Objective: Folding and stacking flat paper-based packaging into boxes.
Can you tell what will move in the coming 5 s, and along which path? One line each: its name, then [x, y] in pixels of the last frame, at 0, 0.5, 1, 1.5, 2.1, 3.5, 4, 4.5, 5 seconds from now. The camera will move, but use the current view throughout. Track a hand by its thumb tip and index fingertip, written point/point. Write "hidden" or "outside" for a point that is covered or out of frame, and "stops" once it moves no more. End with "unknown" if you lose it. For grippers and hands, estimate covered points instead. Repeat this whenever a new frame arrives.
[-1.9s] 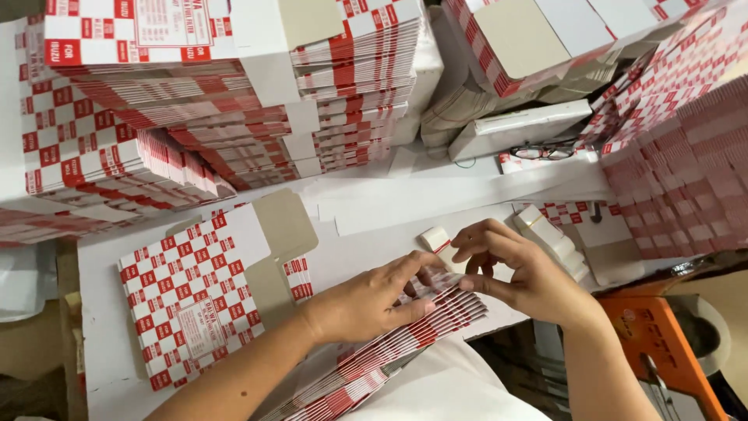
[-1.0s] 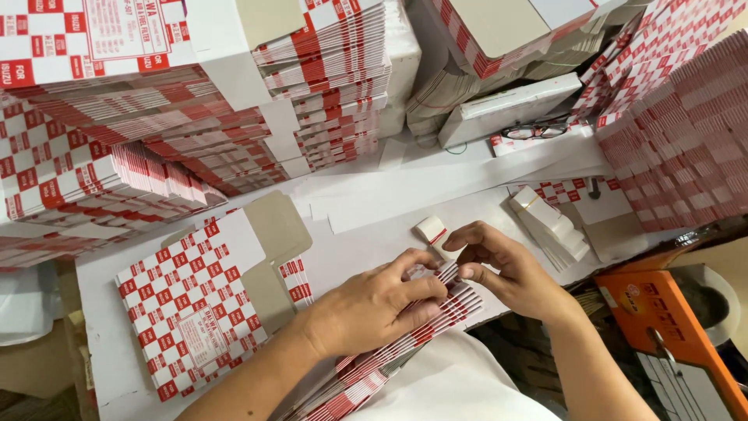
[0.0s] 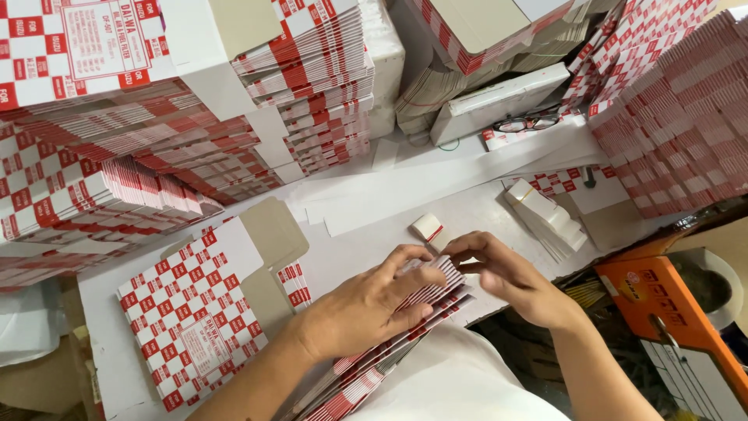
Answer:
bundle of red-and-white checkered flat cartons: [392, 316] [343, 307] [221, 298] [182, 365] stops
bundle of red-and-white checkered flat cartons: [348, 393] [348, 393] [338, 411] outside outside outside outside [354, 417] [325, 371]
left hand: [432, 316]/[436, 286] [269, 333]/[298, 313] outside outside [340, 420]/[305, 395] outside/[288, 359] outside/[284, 359] outside/[285, 363] outside
right hand: [480, 275]/[449, 253] [424, 291]/[410, 247] [356, 249]/[345, 216] [317, 302]/[289, 296] outside outside outside outside [274, 387]/[247, 345]

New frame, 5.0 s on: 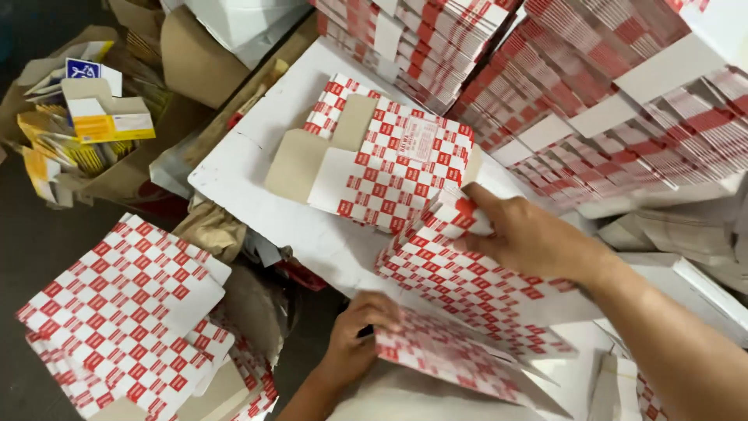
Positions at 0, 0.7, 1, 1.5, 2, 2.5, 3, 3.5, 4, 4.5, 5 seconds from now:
bundle of red-and-white checkered flat cartons: [479, 275] [412, 152] [413, 179] stops
bundle of red-and-white checkered flat cartons: [123, 298] [123, 298] [123, 298] [193, 263] [190, 248] [90, 257] [142, 301] [217, 296] [208, 294] [219, 307] outside
red-and-white checkered flat carton: [456, 357] [414, 355] [339, 310] [240, 250] hidden hidden hidden hidden hidden hidden hidden
left hand: [397, 337]/[396, 324] [387, 349]/[380, 344] [292, 331]/[286, 328] [170, 353]/[143, 350] [260, 348]/[225, 334] [212, 343]/[189, 327] [166, 313]/[178, 299] [218, 317]/[182, 313] [210, 317]/[183, 308] [206, 341]/[151, 333] outside/[376, 311]
right hand: [461, 241]/[464, 201] [347, 225]/[327, 165] [343, 270]/[327, 235] [248, 215]/[249, 205] [245, 197]/[247, 184] [303, 187]/[305, 166] [184, 386]/[148, 351] [276, 272]/[290, 259] [276, 266]/[280, 255] [367, 276]/[377, 245] [507, 408]/[497, 358]

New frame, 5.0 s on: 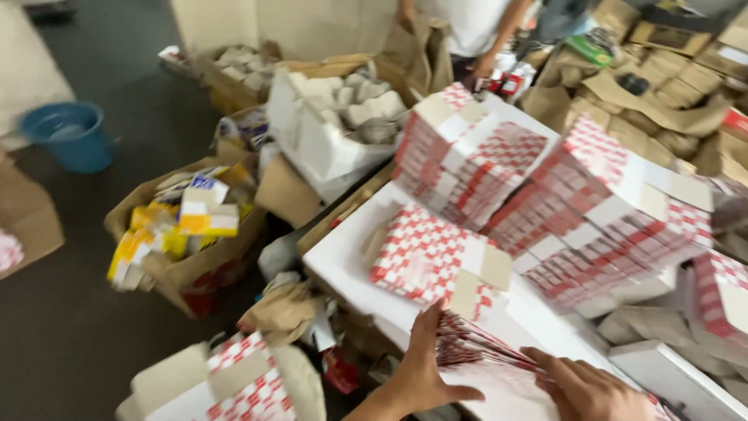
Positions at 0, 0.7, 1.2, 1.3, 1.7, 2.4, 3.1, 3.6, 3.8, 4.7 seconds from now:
bundle of red-and-white checkered flat cartons: [497, 349] [574, 350] [573, 342] [570, 344] [575, 350] [572, 349] [567, 351] [565, 351] [566, 353] [561, 346]
left hand: [476, 397]/[438, 304] [511, 357]/[493, 317] [486, 350]/[477, 327] [486, 350]/[476, 329] [486, 348]/[476, 329] [480, 342]/[472, 330] [481, 340]/[471, 331] [478, 338]/[471, 330] [478, 338]/[471, 329] [484, 346]/[475, 329]
right hand: [531, 385]/[520, 344] [675, 396]/[648, 392] [590, 350]/[592, 334] [566, 347]/[564, 328] [553, 363]/[543, 333] [546, 358]/[541, 334] [523, 359]/[526, 330] [522, 357]/[526, 339] [524, 356]/[527, 336] [515, 357]/[527, 317]

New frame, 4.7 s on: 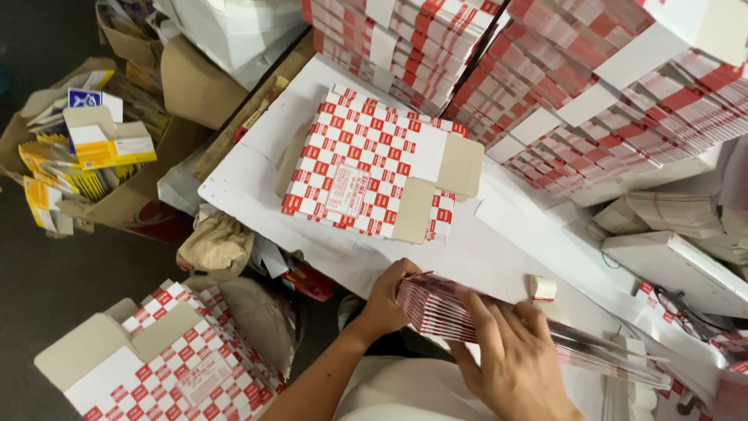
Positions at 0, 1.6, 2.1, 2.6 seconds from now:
bundle of red-and-white checkered flat cartons: [514, 325] hidden [435, 134] [379, 156]
red-and-white checkered flat carton: hidden [101, 381] [118, 404] hidden
left hand: [433, 300]/[421, 281] outside [188, 335]/[184, 338] [313, 192]/[279, 142]

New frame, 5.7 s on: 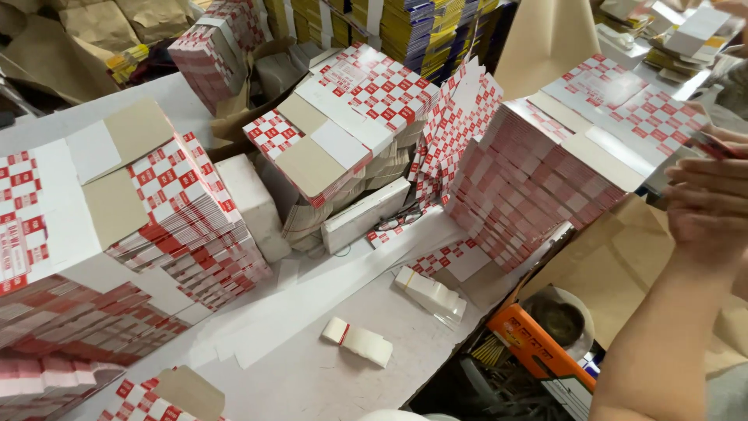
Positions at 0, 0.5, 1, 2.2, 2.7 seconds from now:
stack of red-and-white checkered flat cartons: hidden hidden outside [241, 394] outside
bundle of red-and-white checkered flat cartons: [158, 402] [158, 402] outside outside outside
right hand: [743, 170]/[727, 180] [502, 233]/[511, 248] outside/[200, 394] [351, 351]/[300, 298] [275, 345]/[273, 365]

